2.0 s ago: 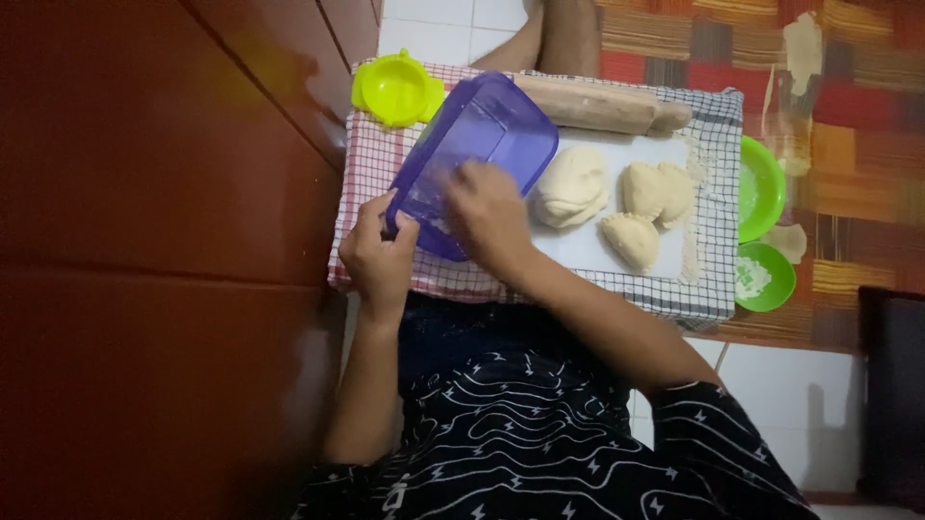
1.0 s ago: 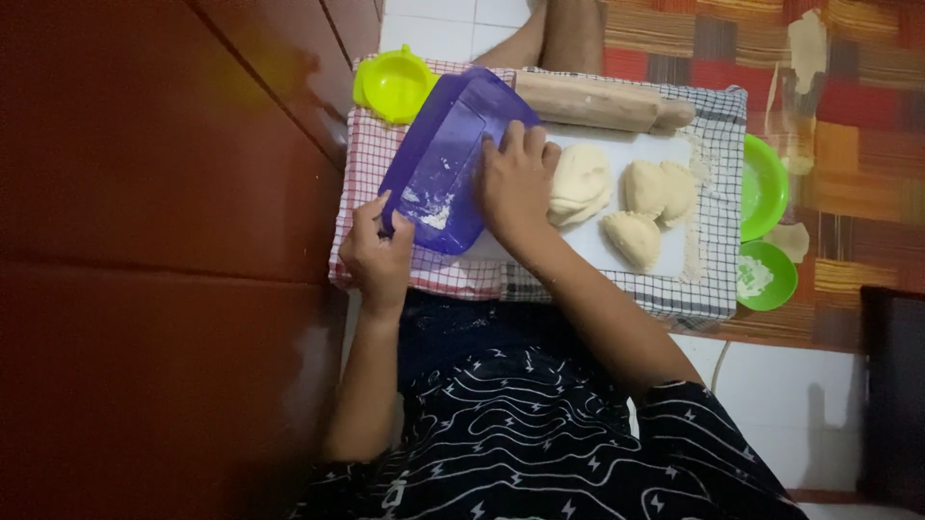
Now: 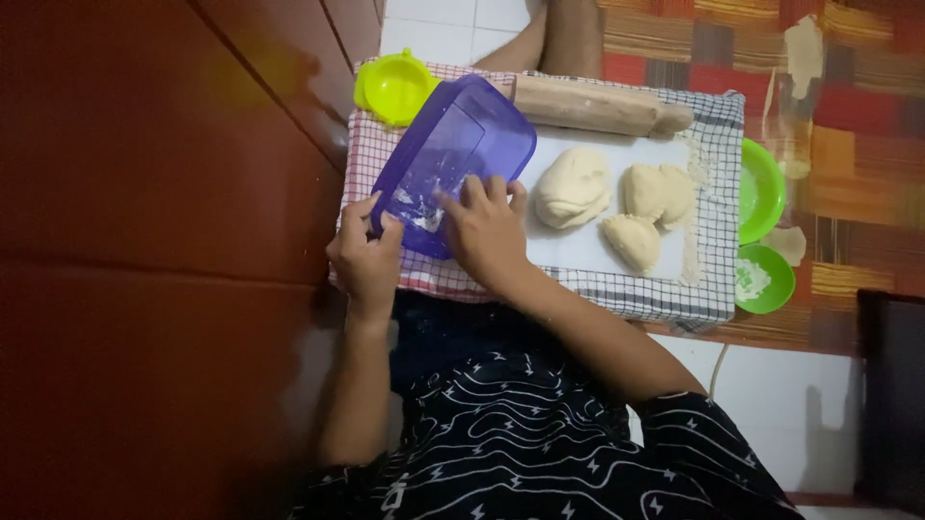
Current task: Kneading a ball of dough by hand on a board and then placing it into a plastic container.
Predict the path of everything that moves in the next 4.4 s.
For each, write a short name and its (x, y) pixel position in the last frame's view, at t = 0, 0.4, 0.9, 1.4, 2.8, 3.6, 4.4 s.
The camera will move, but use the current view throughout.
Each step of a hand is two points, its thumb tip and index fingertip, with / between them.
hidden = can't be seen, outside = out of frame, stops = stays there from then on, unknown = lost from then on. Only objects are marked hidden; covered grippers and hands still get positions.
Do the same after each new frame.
right hand: (453, 216)/(436, 197) (449, 228)/(430, 207) (456, 219)/(462, 174) (443, 241)/(434, 221) (441, 219)/(436, 222) (439, 218)/(439, 215) (439, 219)/(442, 216)

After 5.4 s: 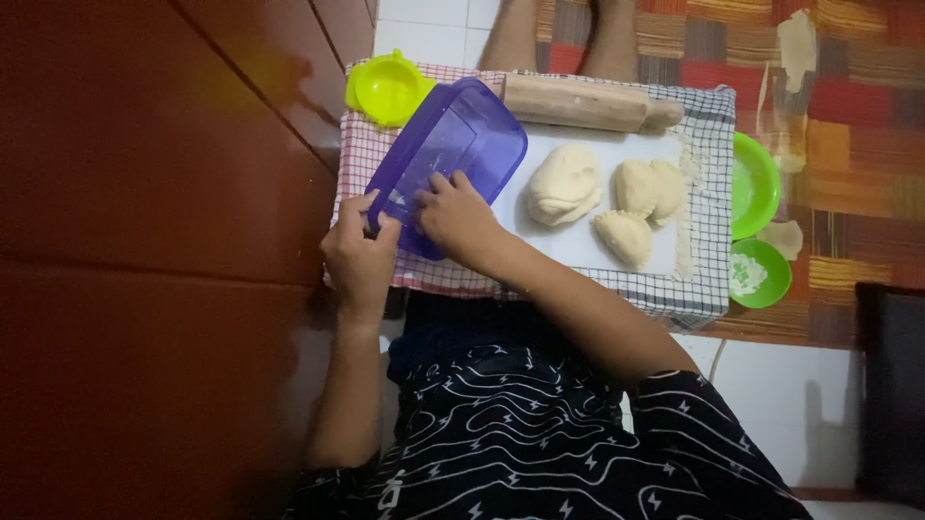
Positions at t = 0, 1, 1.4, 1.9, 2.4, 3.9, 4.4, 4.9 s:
purple plastic container: (445, 166) (445, 165) (446, 165) (445, 166) (444, 167) (451, 160) (475, 161) (478, 155)
left hand: (385, 216)/(376, 201) (383, 217)/(376, 203) (385, 218)/(376, 204) (384, 218)/(376, 206) (382, 219)/(375, 206) (383, 217)/(378, 202) (409, 202)/(405, 188) (415, 195)/(405, 162)
right hand: (425, 221)/(428, 219) (436, 224)/(430, 222) (426, 229)/(426, 225) (434, 218)/(434, 212) (433, 220)/(438, 217) (435, 225)/(434, 217) (452, 217)/(444, 215) (445, 211)/(444, 208)

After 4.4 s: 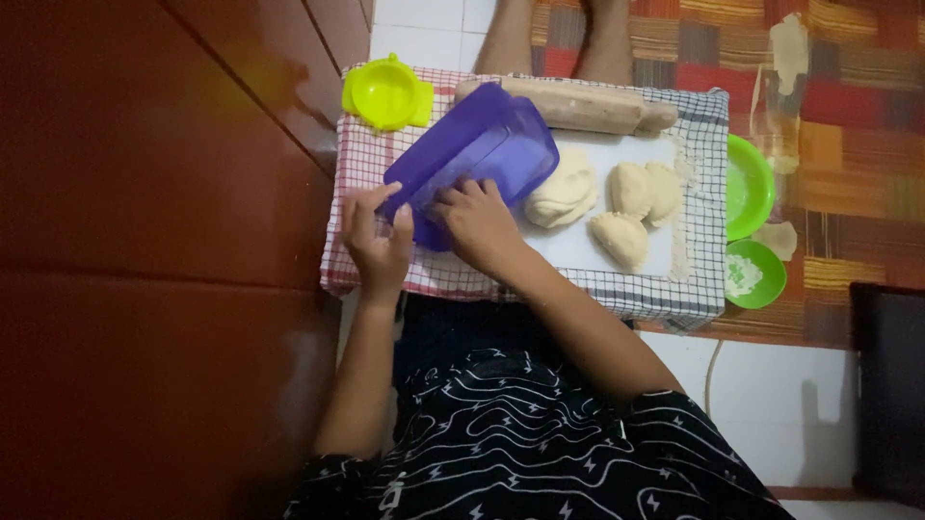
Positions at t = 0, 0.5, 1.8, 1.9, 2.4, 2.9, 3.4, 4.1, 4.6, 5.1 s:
purple plastic container: (470, 162) (473, 156) (482, 131) stops
left hand: (404, 204)/(400, 189) (410, 196)/(400, 164) (423, 187)/(401, 139) (422, 187)/(401, 139) (419, 184)/(395, 139) (403, 174)/(386, 138) (401, 173)/(390, 135) (415, 185)/(395, 141) (426, 187)/(399, 141) (428, 189)/(397, 143)
right hand: (448, 219)/(439, 216) (440, 213)/(439, 210) (452, 184)/(457, 182) (449, 186)/(456, 182) (456, 171)/(463, 172) (458, 178)/(454, 167) (440, 189)/(421, 167) (444, 165)/(457, 161) (438, 165)/(448, 168) (430, 172)/(444, 174)

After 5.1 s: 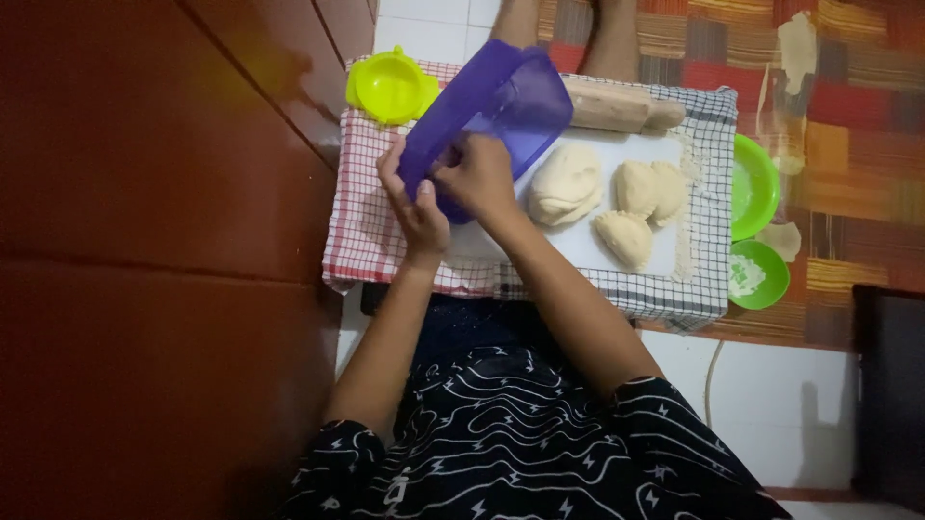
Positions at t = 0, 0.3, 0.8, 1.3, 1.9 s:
right hand: (435, 167)/(449, 169) (445, 168)/(444, 166) (457, 191)/(450, 186) (445, 193)/(445, 187) (458, 183)/(459, 191)

